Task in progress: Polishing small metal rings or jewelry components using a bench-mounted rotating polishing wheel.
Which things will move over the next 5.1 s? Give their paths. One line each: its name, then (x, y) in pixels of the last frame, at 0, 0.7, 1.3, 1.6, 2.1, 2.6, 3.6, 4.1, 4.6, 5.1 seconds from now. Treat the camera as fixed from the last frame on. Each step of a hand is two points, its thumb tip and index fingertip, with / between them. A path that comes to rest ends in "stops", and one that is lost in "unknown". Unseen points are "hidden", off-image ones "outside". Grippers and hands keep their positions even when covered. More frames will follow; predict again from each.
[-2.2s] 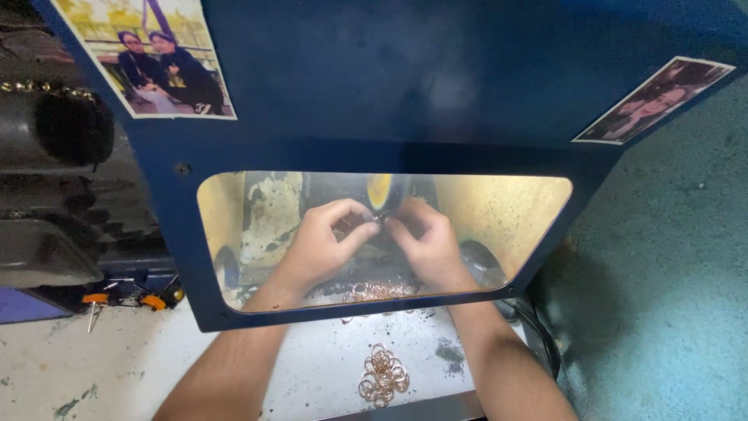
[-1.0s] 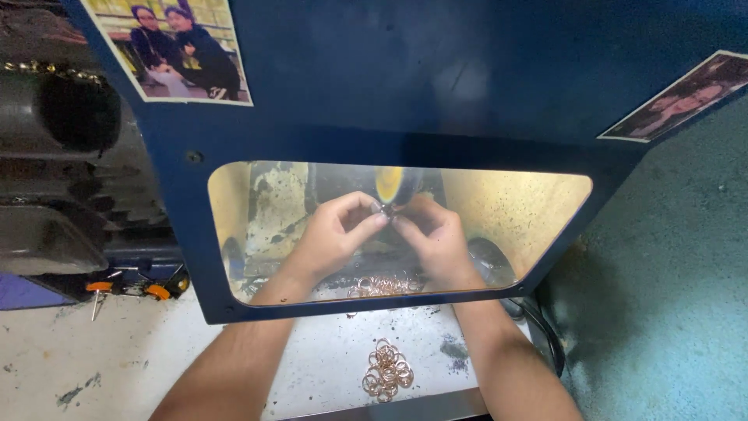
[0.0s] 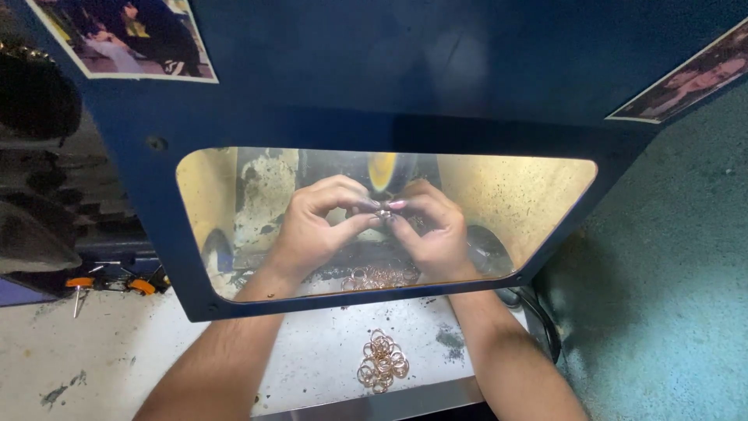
left hand: (381, 216)/(378, 206) (377, 202)/(375, 189) (384, 204)/(382, 205) stops

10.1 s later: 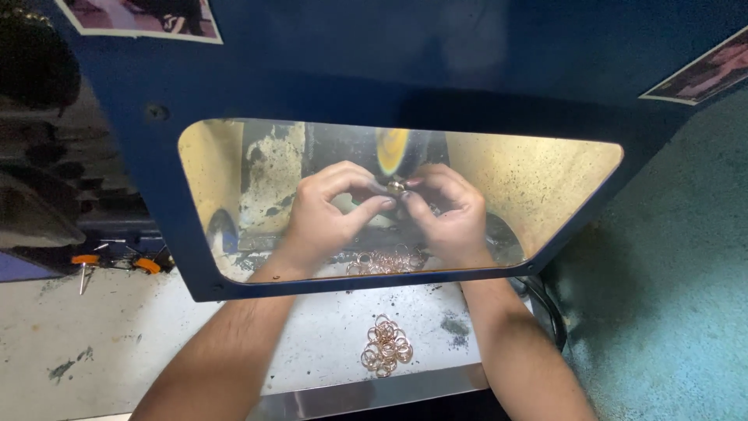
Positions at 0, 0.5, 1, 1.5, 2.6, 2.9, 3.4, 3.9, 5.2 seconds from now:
small shiny metal ring: (396, 186) (387, 179) (394, 219) (438, 283) hidden hidden hidden hidden hidden
small shiny metal ring: hidden hidden hidden hidden (433, 321) (382, 196) (356, 163) (354, 163) (387, 206)
green polishing compound bar: hidden hidden (378, 210) (378, 210) (378, 210) (380, 207) (382, 201) (385, 182) hidden
left hand: (391, 196)/(387, 190) (385, 180)/(385, 174) (379, 193)/(376, 182) (373, 181)/(371, 183) (375, 185)/(375, 186) (380, 201)/(378, 189) (361, 173)/(354, 166) (357, 176)/(345, 157) (385, 214)/(382, 198)
right hand: (404, 190)/(406, 185) (391, 182)/(387, 178) (393, 221)/(396, 214) (437, 286)/(443, 284) (437, 321)/(438, 316) (383, 198)/(392, 192) (382, 213)/(390, 185) (376, 192)/(387, 172) (397, 207)/(397, 202)

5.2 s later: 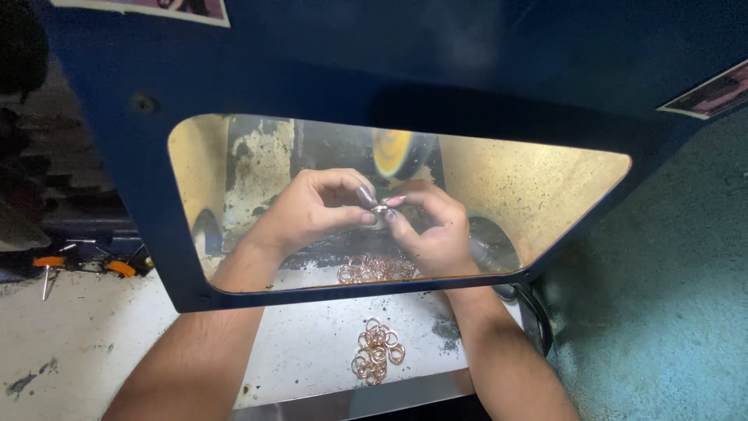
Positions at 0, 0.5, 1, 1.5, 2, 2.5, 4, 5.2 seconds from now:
small shiny metal ring: (380, 209) (379, 206) (381, 213) (381, 211) (384, 207) (384, 205) (383, 206) (386, 188)
left hand: (378, 218)/(376, 202) (379, 218)/(379, 203) (381, 223)/(381, 207) (377, 218)/(378, 205) (377, 212)/(377, 200) (378, 210)/(377, 199) (380, 215)/(379, 202) (386, 195)/(388, 192)
right hand: (390, 211)/(391, 206) (389, 209)/(384, 204) (387, 212)/(383, 203) (385, 209)/(382, 201) (383, 207)/(381, 197) (386, 202)/(384, 193) (390, 200)/(390, 195) (380, 196)/(382, 182)

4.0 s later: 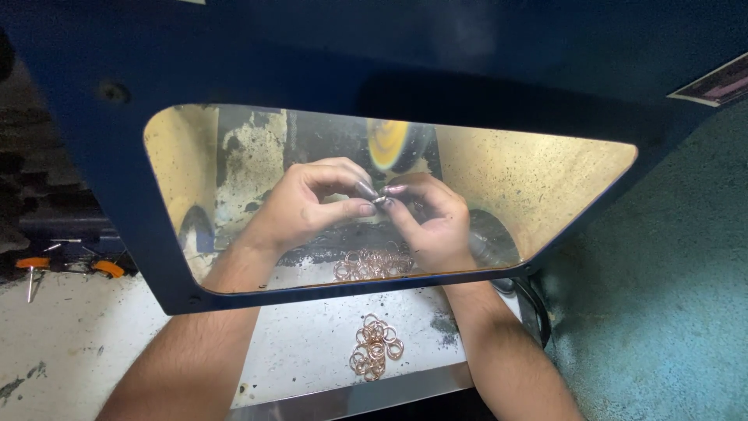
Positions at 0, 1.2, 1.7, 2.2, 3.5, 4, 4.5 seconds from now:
small shiny metal ring: (380, 200) (383, 182) (377, 183) (375, 172) stops
left hand: (377, 210)/(376, 196) (383, 189)/(385, 186) (375, 187)/(373, 182) (381, 177)/(381, 180) (381, 175)/(389, 176) (379, 174)/(382, 174) (379, 176)/(379, 178)
right hand: (387, 194)/(387, 189) (377, 190)/(378, 176) (375, 185)/(377, 177) (377, 184)/(374, 177) (373, 176)/(372, 180) (379, 175)/(377, 176) (382, 175)/(374, 176)

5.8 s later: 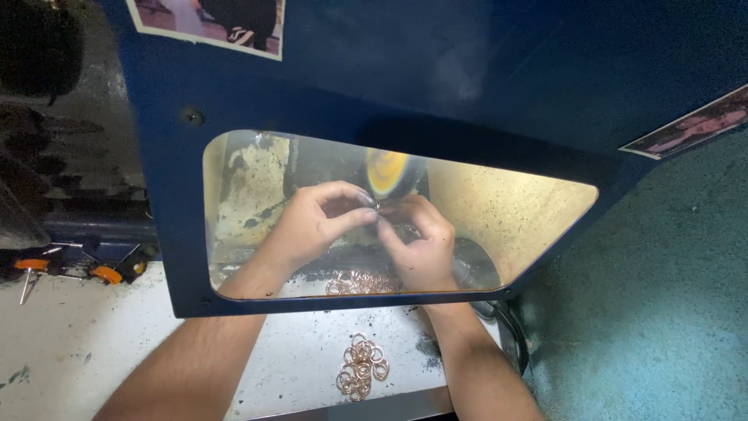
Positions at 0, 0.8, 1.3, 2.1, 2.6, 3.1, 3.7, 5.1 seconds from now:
left hand: (379, 213)/(374, 202) (379, 207)/(378, 201) (371, 191)/(376, 193) (370, 194)/(375, 196) (375, 211)/(378, 208) (371, 200)/(373, 195) (381, 222)/(382, 211) (374, 195)/(375, 193)
right hand: (374, 215)/(379, 212) (379, 212)/(379, 207) (375, 200)/(372, 203) (377, 204)/(372, 202) (387, 222)/(389, 217) (378, 202)/(375, 209) (389, 216)/(389, 212) (379, 202)/(373, 205)

